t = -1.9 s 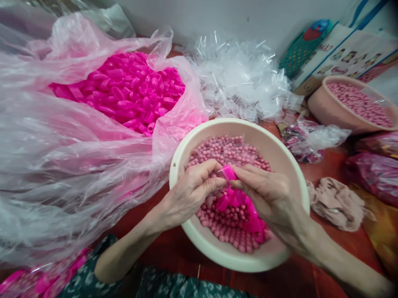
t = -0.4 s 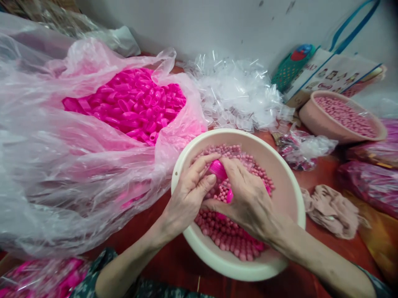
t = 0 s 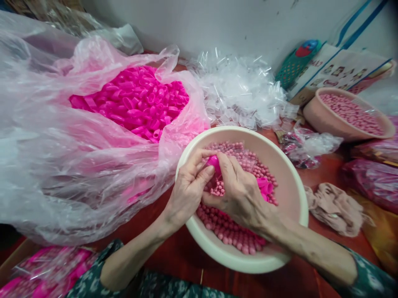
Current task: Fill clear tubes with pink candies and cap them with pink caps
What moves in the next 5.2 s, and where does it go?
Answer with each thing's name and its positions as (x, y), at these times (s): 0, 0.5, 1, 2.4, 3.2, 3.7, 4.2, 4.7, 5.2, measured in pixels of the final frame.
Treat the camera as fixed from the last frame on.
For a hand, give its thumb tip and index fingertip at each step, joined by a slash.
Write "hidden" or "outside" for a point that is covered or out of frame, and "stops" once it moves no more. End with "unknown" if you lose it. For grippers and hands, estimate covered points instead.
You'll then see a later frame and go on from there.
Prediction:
pink oval cap: (213, 163) (217, 168) (172, 159) hidden hidden hidden hidden hidden hidden
clear tube of pink candies: (208, 174) (214, 182) (174, 178) hidden hidden hidden hidden hidden hidden
pink oval cap: hidden hidden hidden (265, 177) (256, 183) (244, 183) (241, 188) (242, 185) (240, 182)
clear tube of pink candies: hidden hidden hidden (240, 170) (235, 189) (230, 202) (233, 206) (231, 204) (229, 201)
left hand: (217, 166)/(222, 156) (225, 173)/(223, 162) (179, 172)/(169, 153) (236, 178)/(236, 187) (245, 199)/(247, 173) (243, 196)/(233, 169) (243, 192)/(241, 186) (240, 182)/(237, 202) (235, 179)/(234, 195)
right hand: (206, 184)/(211, 162) (212, 192)/(215, 175) (239, 178)/(243, 146) (268, 170)/(261, 182) (259, 190)/(255, 178) (250, 192)/(239, 179) (255, 196)/(245, 179) (252, 203)/(245, 178) (247, 202)/(247, 166)

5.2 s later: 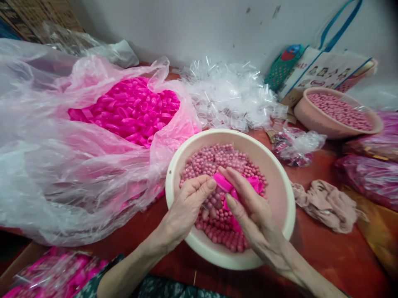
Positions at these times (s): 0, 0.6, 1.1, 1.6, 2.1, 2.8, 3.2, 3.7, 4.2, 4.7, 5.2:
pink oval cap: (223, 182) (220, 186) (217, 187) (221, 184) (215, 185) (153, 187) hidden hidden hidden hidden hidden
clear tube of pink candies: (214, 200) (213, 207) (212, 206) (214, 204) (211, 204) (152, 200) hidden hidden hidden hidden hidden
pink oval cap: hidden hidden hidden hidden hidden hidden hidden hidden (223, 203) (228, 175) (227, 183)
clear tube of pink candies: hidden hidden hidden hidden hidden hidden (237, 165) (219, 184) (210, 181) (212, 183) (214, 191)
left hand: (219, 179)/(219, 195) (225, 190)/(222, 198) (220, 190)/(220, 184) (219, 188)/(220, 173) (217, 189)/(220, 174) (156, 194)/(146, 179) (165, 190)/(168, 178) (221, 193)/(222, 180) (215, 186)/(218, 177) (214, 188)/(219, 182) (220, 194)/(230, 184)
right hand: (230, 200)/(229, 167) (213, 218)/(216, 184) (217, 203)/(217, 200) (242, 183)/(241, 173) (210, 207)/(211, 184) (252, 174)/(249, 168) (239, 173)/(241, 178) (230, 186)/(236, 191) (236, 204)/(224, 198) (233, 181)/(219, 177) (233, 180)/(223, 180)

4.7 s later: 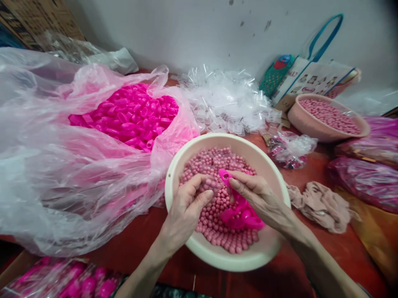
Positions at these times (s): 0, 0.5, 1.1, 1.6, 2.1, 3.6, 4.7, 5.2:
pink oval cap: (226, 177) (225, 185) (224, 190) (218, 188) (213, 184) (207, 180) (212, 183) (209, 183)
clear tube of pink candies: (210, 185) (213, 193) (212, 196) (208, 197) (205, 194) (201, 191) (206, 197) (203, 197)
left hand: (212, 190)/(217, 184) (218, 196)/(227, 186) (221, 198)/(228, 190) (218, 195)/(220, 194) (214, 190)/(217, 188) (208, 188)/(206, 167) (210, 190)/(213, 172) (205, 191)/(208, 173)
right hand: (230, 183)/(217, 179) (230, 182)/(221, 182) (236, 188)/(224, 192) (230, 189)/(221, 190) (212, 200)/(210, 180) (203, 211)/(206, 175) (215, 182)/(215, 192) (212, 186)/(214, 198)

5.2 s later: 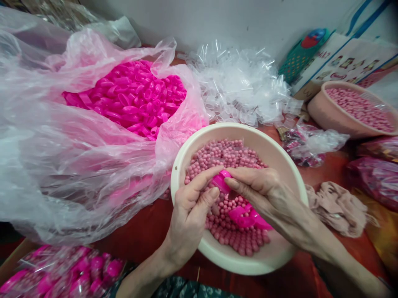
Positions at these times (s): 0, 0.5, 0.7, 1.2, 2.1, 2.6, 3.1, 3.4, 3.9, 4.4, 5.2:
pink oval cap: (222, 180) (222, 181) (224, 181) (223, 183) (215, 189) (165, 207) hidden hidden hidden hidden hidden
clear tube of pink candies: (215, 196) (214, 197) (216, 196) (216, 196) (210, 208) (166, 225) hidden hidden hidden hidden hidden
left hand: (218, 189)/(221, 169) (218, 190)/(220, 169) (221, 187)/(224, 170) (223, 187)/(227, 170) (215, 198)/(211, 172) (168, 218)/(153, 193) (169, 192)/(174, 183) (182, 198)/(190, 190) (169, 196)/(180, 185) unknown
right hand: (227, 185)/(227, 197) (230, 186)/(225, 195) (235, 220)/(223, 181) (209, 208)/(223, 194) (202, 221)/(213, 199) (214, 222)/(210, 186) (253, 189)/(243, 181) (238, 194)/(240, 187) (243, 194)/(234, 195) (253, 221)/(236, 202) (235, 210)/(225, 201)

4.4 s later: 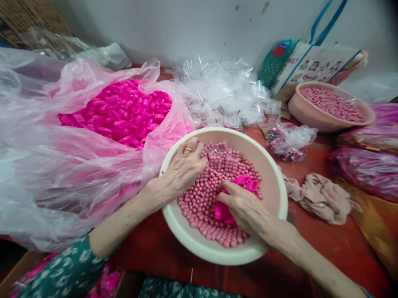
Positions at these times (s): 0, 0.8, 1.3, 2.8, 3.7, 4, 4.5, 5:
pink oval cap: hidden hidden (224, 196) (208, 183) (207, 175) (204, 175) (201, 172) (197, 173)
clear tube of pink candies: hidden (209, 196) (203, 195) (197, 189) (196, 185) (197, 184) (195, 182) (192, 181)
right hand: (238, 217)/(220, 200) (222, 208)/(213, 201) (228, 209)/(219, 190) (213, 181)/(205, 179) (215, 182)/(207, 175) (219, 185)/(207, 173) (211, 181)/(201, 169) (207, 181)/(200, 169)

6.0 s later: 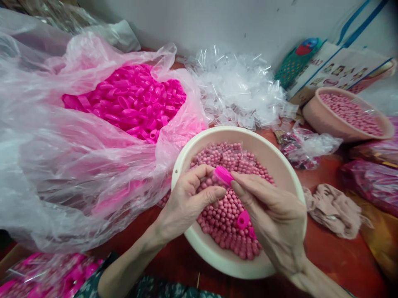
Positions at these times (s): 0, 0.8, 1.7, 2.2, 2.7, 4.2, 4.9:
pink oval cap: (223, 175) (217, 178) (216, 174) (218, 180) (219, 178) (162, 193) hidden
clear tube of pink candies: (214, 184) (209, 189) (209, 186) (210, 190) (210, 189) (156, 203) (162, 215)
clear tube of pink candies: hidden hidden hidden hidden hidden (231, 160) (234, 169)
left hand: (228, 190)/(225, 183) (219, 185)/(220, 171) (214, 184)/(215, 156) (218, 186)/(224, 165) (216, 185)/(221, 167) (161, 200)/(162, 186) (160, 219)/(159, 203)
right hand: (236, 190)/(228, 175) (205, 208)/(217, 178) (213, 198)/(213, 173) (225, 183)/(221, 190) (217, 194)/(216, 190) (241, 168)/(234, 166) (239, 170)/(243, 178)

